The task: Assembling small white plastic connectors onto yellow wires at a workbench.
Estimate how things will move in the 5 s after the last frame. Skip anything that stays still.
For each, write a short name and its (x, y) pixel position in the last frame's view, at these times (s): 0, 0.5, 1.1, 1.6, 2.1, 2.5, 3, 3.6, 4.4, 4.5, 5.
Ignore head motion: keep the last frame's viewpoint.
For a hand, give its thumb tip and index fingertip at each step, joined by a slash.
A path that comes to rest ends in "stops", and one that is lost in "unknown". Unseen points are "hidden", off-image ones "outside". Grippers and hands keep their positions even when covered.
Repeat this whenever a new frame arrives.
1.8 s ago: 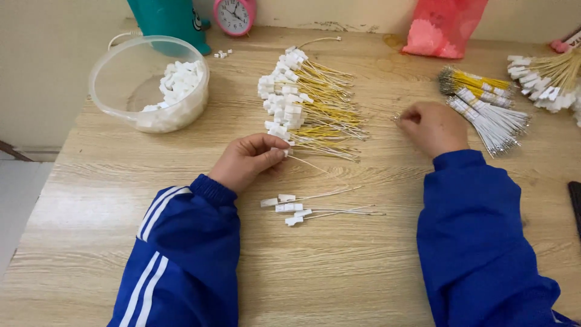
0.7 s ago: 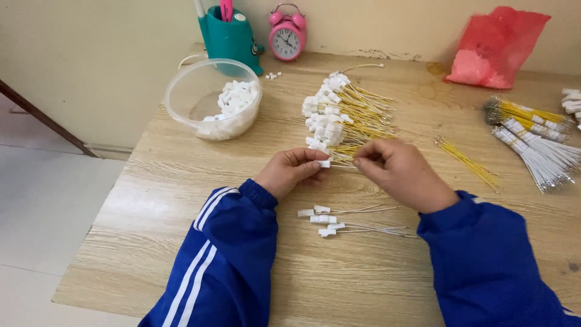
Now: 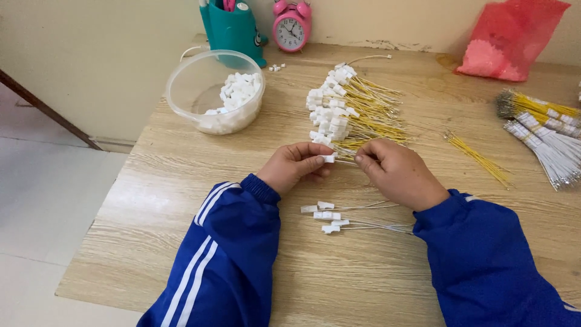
left hand: (324, 160)/(331, 151) (323, 160)/(330, 151) (324, 161)/(331, 153) (326, 165)/(332, 156) (327, 165)/(333, 157) (328, 164)/(334, 155) (330, 162)/(335, 157) (327, 161)/(334, 157) (321, 161)/(327, 152) (323, 162)/(326, 145) (323, 208)/(329, 194)
right hand: (361, 158)/(360, 159) (361, 160)/(361, 160) (355, 161)/(359, 163) (350, 163)/(354, 166) (347, 162)/(350, 165) (346, 164)/(351, 165) (348, 164)/(350, 165) (344, 165)/(347, 167) (338, 160)/(342, 161) (341, 157)/(344, 156) (360, 143)/(359, 139)

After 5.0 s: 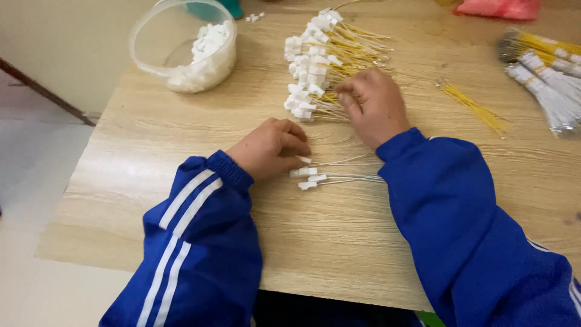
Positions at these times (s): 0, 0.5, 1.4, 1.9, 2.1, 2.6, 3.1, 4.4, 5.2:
white connector with white wire: (304, 160) (304, 141) (305, 118) stops
yellow wire: hidden hidden hidden (351, 110) (350, 110) (352, 110) (348, 113) (342, 113) (333, 117)
left hand: (304, 165)/(310, 150) (304, 146)/(308, 140) (302, 120)/(306, 112) (297, 116)/(304, 109) (295, 113)/(304, 109) (296, 110)/(304, 111) stops
right hand: (341, 93)/(340, 90) (463, 93)/(474, 95) (376, 88)/(372, 88) (336, 113)/(335, 114) (335, 114)/(335, 116) (336, 112)/(338, 117) (331, 117)/(334, 118) (326, 116)/(328, 112) (318, 116)/(321, 119)

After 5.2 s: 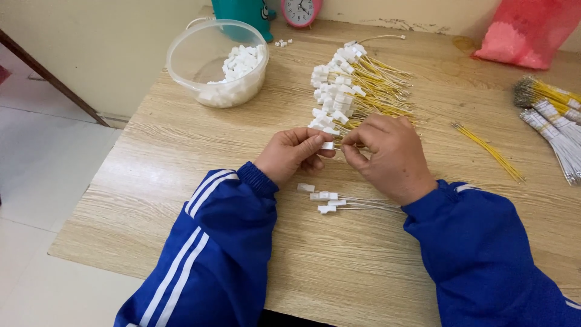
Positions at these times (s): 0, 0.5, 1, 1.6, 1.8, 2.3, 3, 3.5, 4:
white connector with white wire: (328, 145) (327, 146) (330, 134) hidden hidden hidden hidden hidden hidden
white connector with white wire: (330, 195) (330, 195) (330, 195) (330, 168) (337, 155) (331, 148) (332, 148) (331, 146) (329, 143)
yellow wire: hidden hidden hidden hidden hidden hidden hidden (371, 128) (357, 141)
left hand: (323, 136)/(329, 138) (323, 138)/(330, 138) (318, 131)/(327, 126) (331, 142)/(338, 141) (339, 156)/(341, 145) (327, 146)/(330, 141) (328, 150)/(331, 146) (324, 142)/(333, 138) (322, 142)/(330, 136)
right hand: (345, 143)/(348, 147) (340, 141)/(342, 146) (351, 138)/(355, 128) (332, 175)/(333, 169) (338, 161)/(334, 155) (446, 116)/(452, 112) (472, 131)/(478, 136) (376, 130)/(373, 129) (356, 142)/(359, 144)

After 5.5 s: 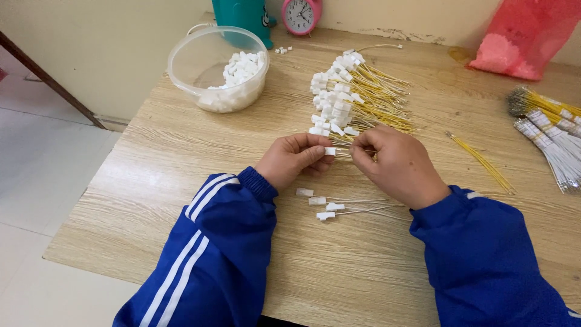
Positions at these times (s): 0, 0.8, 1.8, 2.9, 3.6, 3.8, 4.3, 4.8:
white connector with white wire: (330, 151) (330, 152) (331, 163) stops
white connector with white wire: (317, 201) (317, 201) (317, 201) (330, 160) (326, 152) stops
yellow wire: (363, 150) (354, 152) (369, 162) hidden hidden hidden hidden hidden
yellow wire: hidden hidden hidden hidden (371, 145) (366, 151) (357, 148) (357, 148)
left hand: (324, 149)/(330, 144) (322, 150)/(328, 146) (322, 180)/(326, 163) (326, 162)/(329, 157) (325, 156)/(331, 145) (324, 157)/(332, 143) (323, 152)/(329, 139) (322, 151)/(328, 140)
right hand: (354, 147)/(357, 150) (343, 150)/(347, 153) (390, 138)/(390, 130) (467, 148)/(472, 153) (374, 147)/(369, 147) (361, 152)/(356, 149) (361, 147)/(362, 150) (360, 150)/(363, 156)

